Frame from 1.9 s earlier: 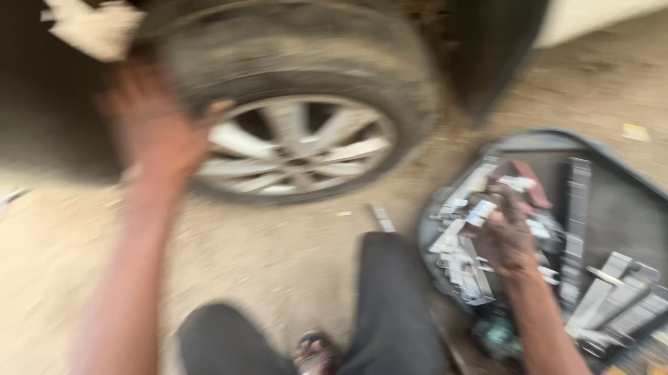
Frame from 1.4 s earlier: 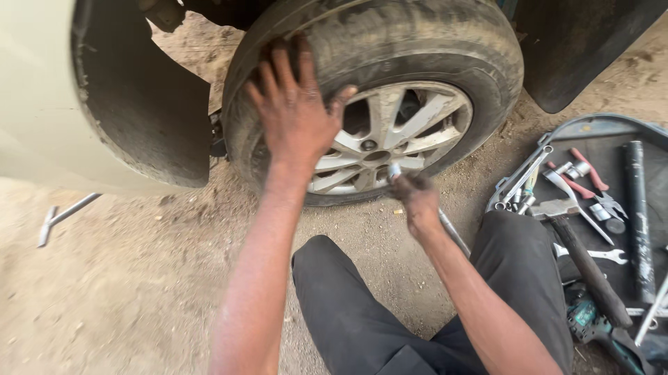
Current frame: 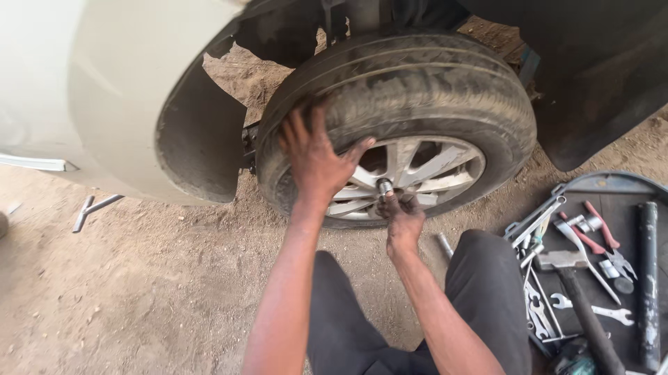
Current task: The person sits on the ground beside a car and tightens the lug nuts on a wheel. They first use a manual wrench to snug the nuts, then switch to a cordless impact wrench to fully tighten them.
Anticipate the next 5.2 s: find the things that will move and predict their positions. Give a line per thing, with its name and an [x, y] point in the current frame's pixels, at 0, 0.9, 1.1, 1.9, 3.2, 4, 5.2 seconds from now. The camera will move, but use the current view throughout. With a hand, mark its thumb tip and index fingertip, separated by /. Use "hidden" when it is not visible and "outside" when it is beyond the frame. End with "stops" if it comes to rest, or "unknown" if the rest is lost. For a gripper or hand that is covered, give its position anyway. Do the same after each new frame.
teal and black cordless impact wrench: [577, 363] [577, 363] [577, 363] [577, 363] [481, 328] [414, 249] [411, 243]
left hand: [371, 143]/[319, 99] [379, 142]/[333, 102] [381, 140]/[331, 98] [350, 148]/[290, 109] [376, 228]/[403, 232] [384, 217]/[385, 212] [386, 206]/[392, 209]
right hand: [390, 193]/[392, 193] [386, 185]/[383, 188] [394, 186]/[376, 191] [407, 215]/[402, 219] [495, 343]/[506, 295] [428, 259]/[422, 221] [420, 249]/[419, 216]

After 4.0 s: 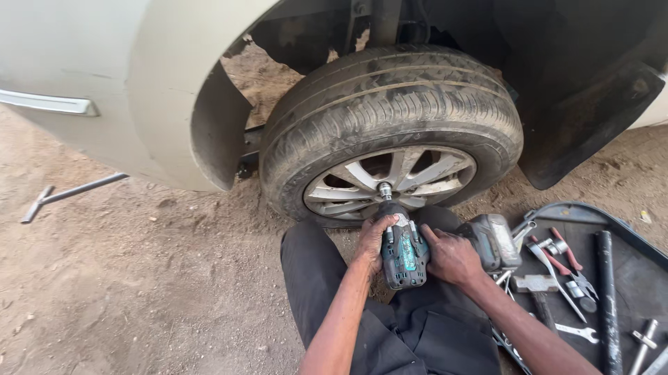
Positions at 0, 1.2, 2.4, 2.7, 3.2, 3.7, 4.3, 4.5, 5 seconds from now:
chrome socket: [385, 191] [385, 189] [388, 192] [410, 209] [412, 199] stops
teal and black cordless impact wrench: [417, 251] [402, 229] [415, 245] [437, 262] [443, 242] [433, 231] [436, 234] stops
left hand: [394, 217]/[391, 214] [395, 207]/[398, 212] [383, 196]/[397, 199] [405, 215]/[423, 220] [410, 201]/[420, 207] [400, 197]/[414, 198] [399, 201]/[409, 202] [401, 198]/[409, 199] [404, 200]/[413, 201]
right hand: [430, 261]/[425, 225] [421, 252]/[421, 221] [438, 269]/[429, 227] [458, 285]/[447, 243] [459, 263]/[452, 230] [443, 255]/[444, 222] [444, 254]/[447, 221] [445, 252]/[446, 220] [453, 253]/[447, 220]

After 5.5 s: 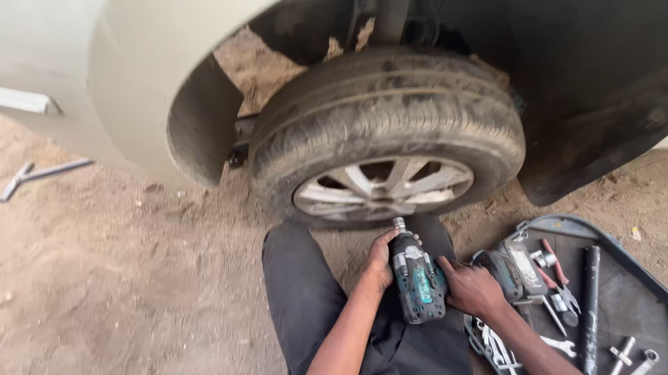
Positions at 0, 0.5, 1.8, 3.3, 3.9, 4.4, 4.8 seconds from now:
chrome socket: [399, 224] [385, 215] [385, 216] [391, 220] [364, 214] [366, 209] [364, 208]
teal and black cordless impact wrench: [432, 279] [414, 263] [412, 260] [429, 283] [398, 272] [394, 259] [389, 256]
left hand: [397, 229]/[409, 232] [381, 220]/[384, 220] [398, 235]/[399, 239] [389, 229]/[394, 233] [365, 223]/[369, 228] [364, 212]/[368, 218] [354, 211]/[369, 220]
right hand: [450, 296]/[440, 257] [430, 275]/[424, 253] [424, 270]/[417, 235] [442, 305]/[439, 271] [413, 289]/[405, 256] [405, 279]/[401, 245] [404, 272]/[401, 240]

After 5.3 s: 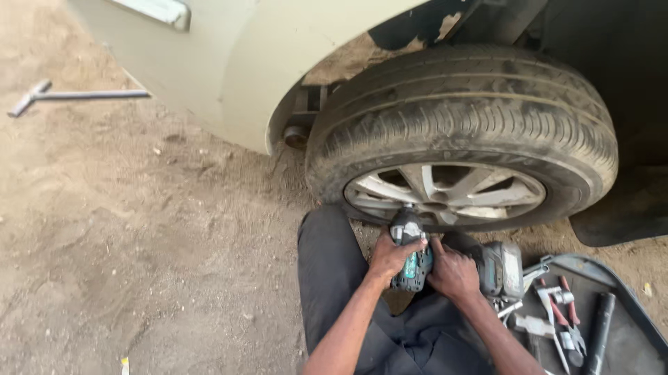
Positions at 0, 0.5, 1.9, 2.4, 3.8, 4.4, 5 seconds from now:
chrome socket: [408, 206] [407, 205] [436, 199] [437, 198] [448, 213] stops
teal and black cordless impact wrench: [425, 258] [422, 255] [458, 255] [458, 257] [488, 327] [476, 296] [473, 268]
left hand: [424, 242]/[402, 228] [423, 241]/[406, 226] [440, 230]/[437, 224] [439, 212]/[444, 214] [448, 212]/[455, 217] [445, 210]/[446, 220] [481, 251]/[467, 246]
right hand: [433, 270]/[435, 240] [431, 270]/[433, 237] [475, 275]/[470, 228] [473, 275]/[471, 233] [502, 350]/[506, 307] [486, 318]/[492, 279] [474, 282]/[482, 244]

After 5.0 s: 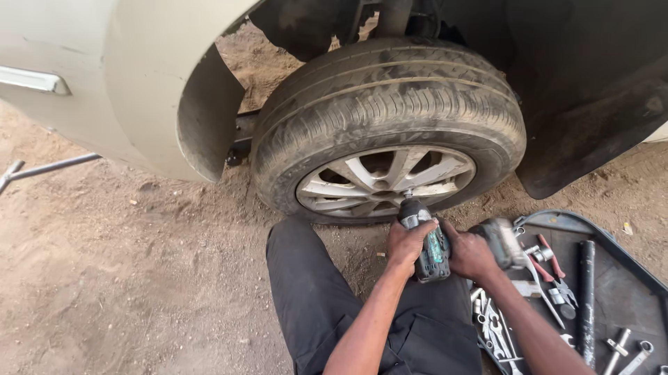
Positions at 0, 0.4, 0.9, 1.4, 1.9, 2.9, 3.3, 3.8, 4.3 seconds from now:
chrome socket: [408, 194] [413, 194] [413, 195] [414, 195] [407, 195] [407, 196] [415, 201] [397, 209] [389, 209]
teal and black cordless impact wrench: [437, 244] [442, 244] [439, 243] [435, 246] [432, 246] [433, 243] [444, 258] [453, 273] [437, 276]
left hand: [436, 226]/[426, 223] [429, 225]/[427, 222] [423, 228]/[422, 221] [430, 227]/[423, 224] [433, 228]/[422, 230] [428, 226]/[414, 218] [408, 196]/[414, 197] [395, 218]/[405, 219] [387, 217]/[393, 218]
right hand: [444, 257]/[445, 219] [459, 256]/[454, 223] [456, 256]/[451, 221] [444, 261]/[447, 224] [445, 257]/[441, 222] [443, 255]/[441, 224] [463, 272]/[451, 232] [472, 292]/[462, 256] [458, 294]/[446, 255]

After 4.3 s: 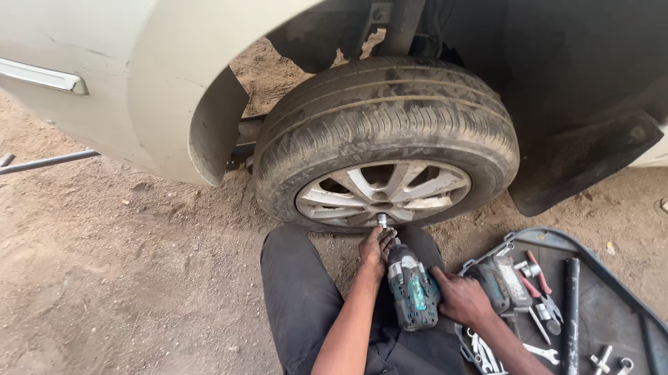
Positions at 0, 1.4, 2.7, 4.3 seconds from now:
teal and black cordless impact wrench: [427, 286] [404, 262] [417, 292] hidden
left hand: [379, 227]/[386, 228] [398, 251]/[380, 239] [376, 221]/[381, 221] [396, 182]/[376, 149]
right hand: [447, 305]/[436, 267] [415, 277]/[413, 241] [429, 306]/[424, 268] unknown

